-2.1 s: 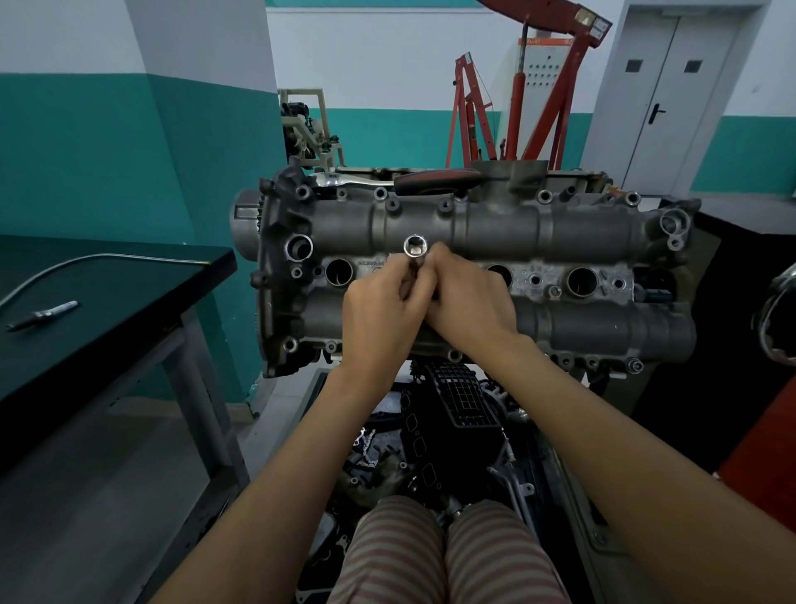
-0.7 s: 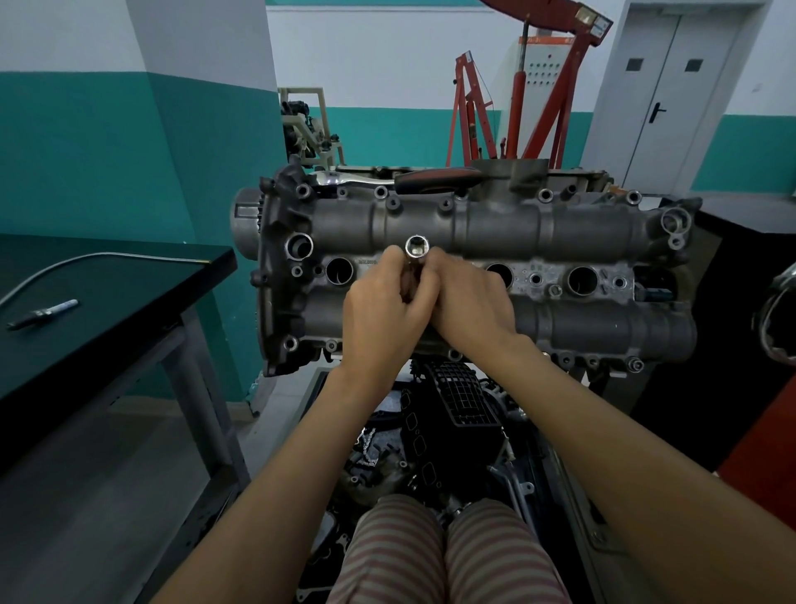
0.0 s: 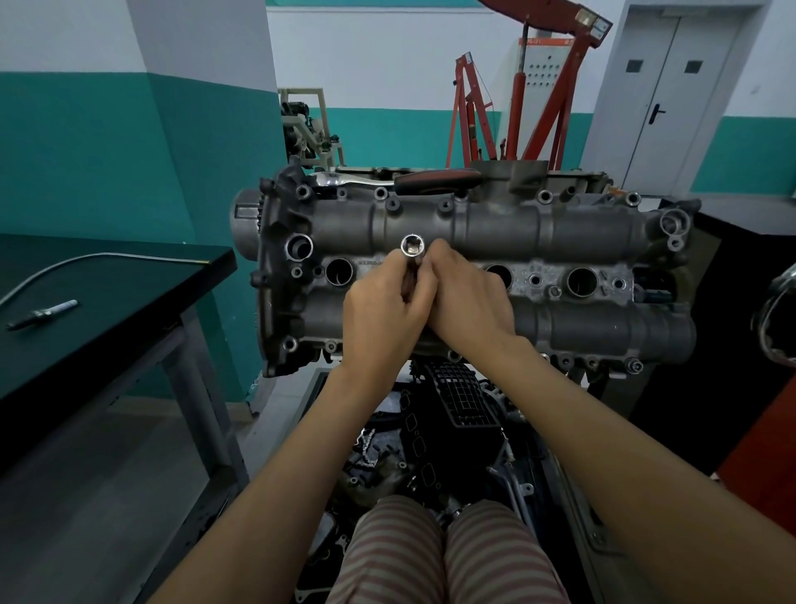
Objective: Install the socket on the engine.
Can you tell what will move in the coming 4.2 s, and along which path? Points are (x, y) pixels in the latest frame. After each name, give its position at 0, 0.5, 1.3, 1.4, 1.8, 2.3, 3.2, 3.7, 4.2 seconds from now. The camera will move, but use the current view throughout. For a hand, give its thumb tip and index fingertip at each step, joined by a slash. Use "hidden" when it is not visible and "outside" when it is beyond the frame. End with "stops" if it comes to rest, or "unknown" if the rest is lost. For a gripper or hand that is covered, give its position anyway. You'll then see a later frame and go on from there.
left hand: (425, 258)/(414, 288) (424, 260)/(415, 292) (432, 258)/(416, 297) (428, 263)/(411, 288) (432, 257)/(412, 297) (423, 264)/(410, 277) (428, 253)/(407, 266) stops
right hand: (412, 268)/(429, 270) (412, 269)/(429, 272) (420, 273)/(424, 283) (418, 272)/(426, 276) (417, 274)/(431, 289) (418, 274)/(433, 268) (412, 275)/(422, 278) (407, 280)/(417, 263) (412, 275)/(424, 274)

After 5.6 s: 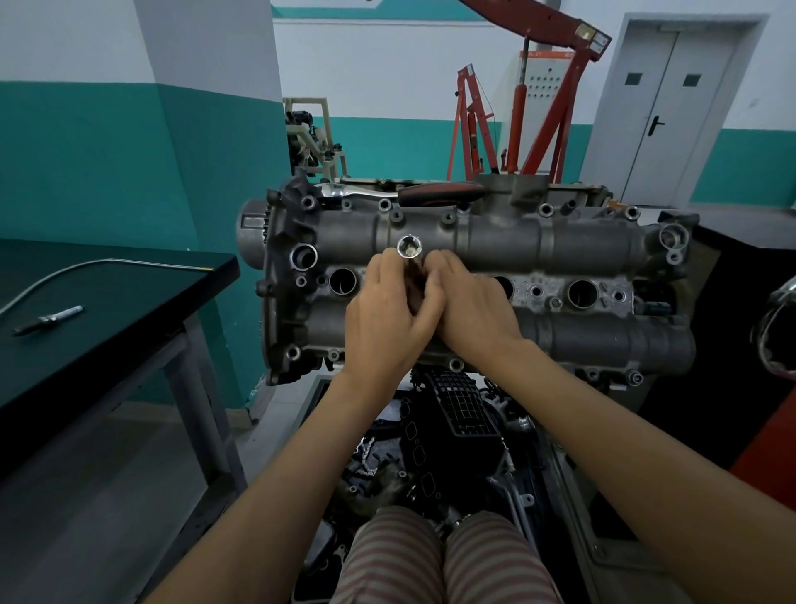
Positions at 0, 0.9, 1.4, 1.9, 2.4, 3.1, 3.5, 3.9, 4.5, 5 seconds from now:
chrome socket with extension bar: (410, 253) (410, 262) (417, 265) (416, 263) (418, 270) (416, 269) (411, 267) (416, 259) (414, 265) (421, 263)
left hand: (429, 270)/(412, 278) (427, 264)/(416, 289) (429, 269)/(417, 294) (431, 264)/(418, 292) (435, 263)/(416, 294) (434, 264)/(417, 296) (420, 272)/(410, 290) (436, 262)/(414, 288) (426, 269)/(412, 285) (432, 264)/(414, 292)

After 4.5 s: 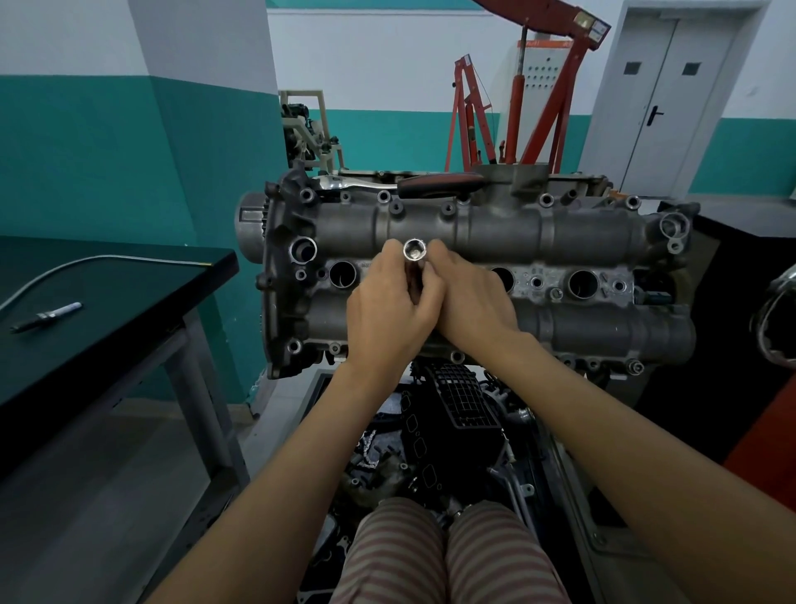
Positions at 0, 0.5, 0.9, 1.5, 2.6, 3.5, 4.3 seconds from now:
left hand: (427, 261)/(412, 277) (432, 256)/(415, 284) (435, 252)/(423, 293) (431, 254)/(418, 293) (427, 262)/(413, 284) (425, 258)/(416, 282) (439, 254)/(415, 289)

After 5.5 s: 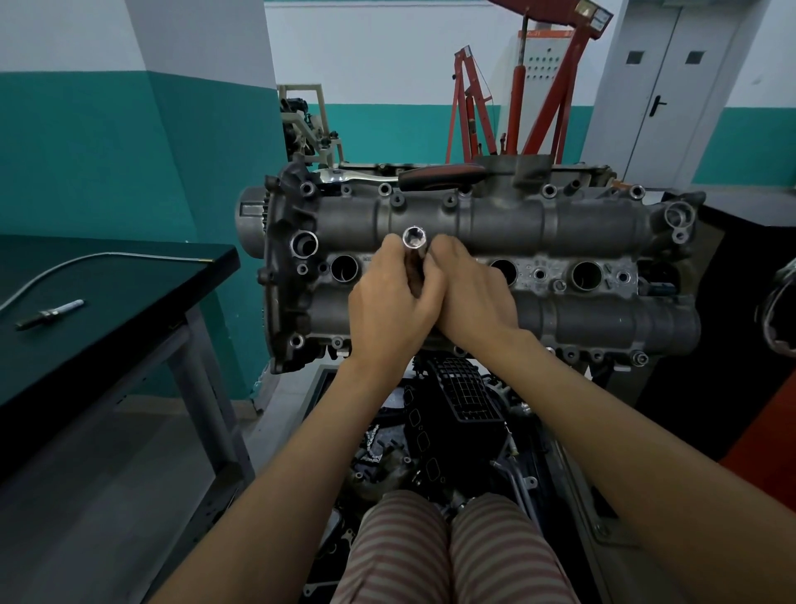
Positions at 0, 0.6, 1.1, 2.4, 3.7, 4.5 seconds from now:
left hand: (427, 254)/(414, 272) (432, 247)/(418, 284) (438, 247)/(420, 288) (436, 253)/(415, 280) (431, 252)/(416, 288) (439, 244)/(421, 288)
right hand: (415, 262)/(429, 264) (419, 264)/(430, 267) (421, 268)/(430, 266) (426, 267)/(432, 280) (420, 262)/(431, 262) (424, 268)/(429, 283)

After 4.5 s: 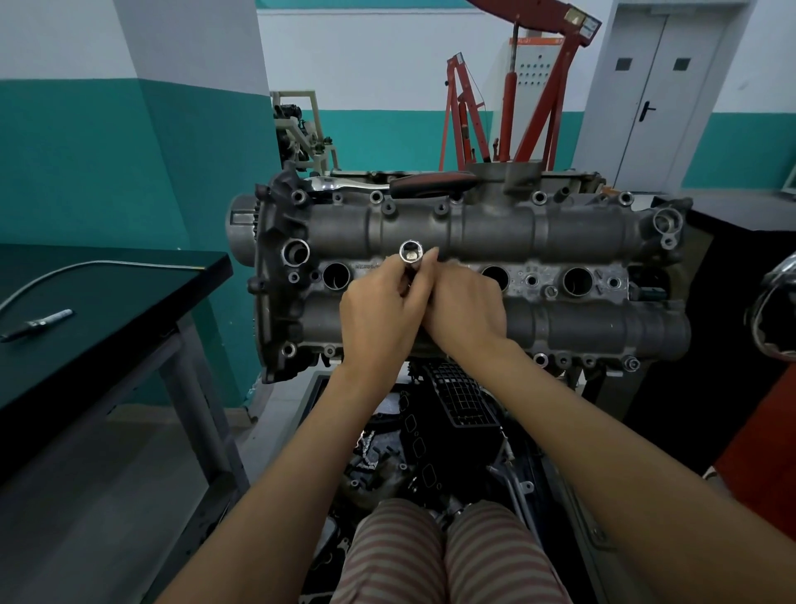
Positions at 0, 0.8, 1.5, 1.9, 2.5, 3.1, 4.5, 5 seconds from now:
left hand: (431, 252)/(413, 296) (421, 258)/(406, 293) (422, 256)/(412, 278) (419, 264)/(410, 280) (422, 264)/(405, 285) (423, 261)/(409, 276) (423, 256)/(412, 287) (425, 252)/(409, 292)
right hand: (416, 275)/(422, 290) (413, 271)/(422, 277) (413, 270)/(420, 282) (409, 274)/(422, 273) (417, 275)/(425, 285) (408, 274)/(421, 277) (413, 272)/(419, 288) (414, 274)/(420, 284)

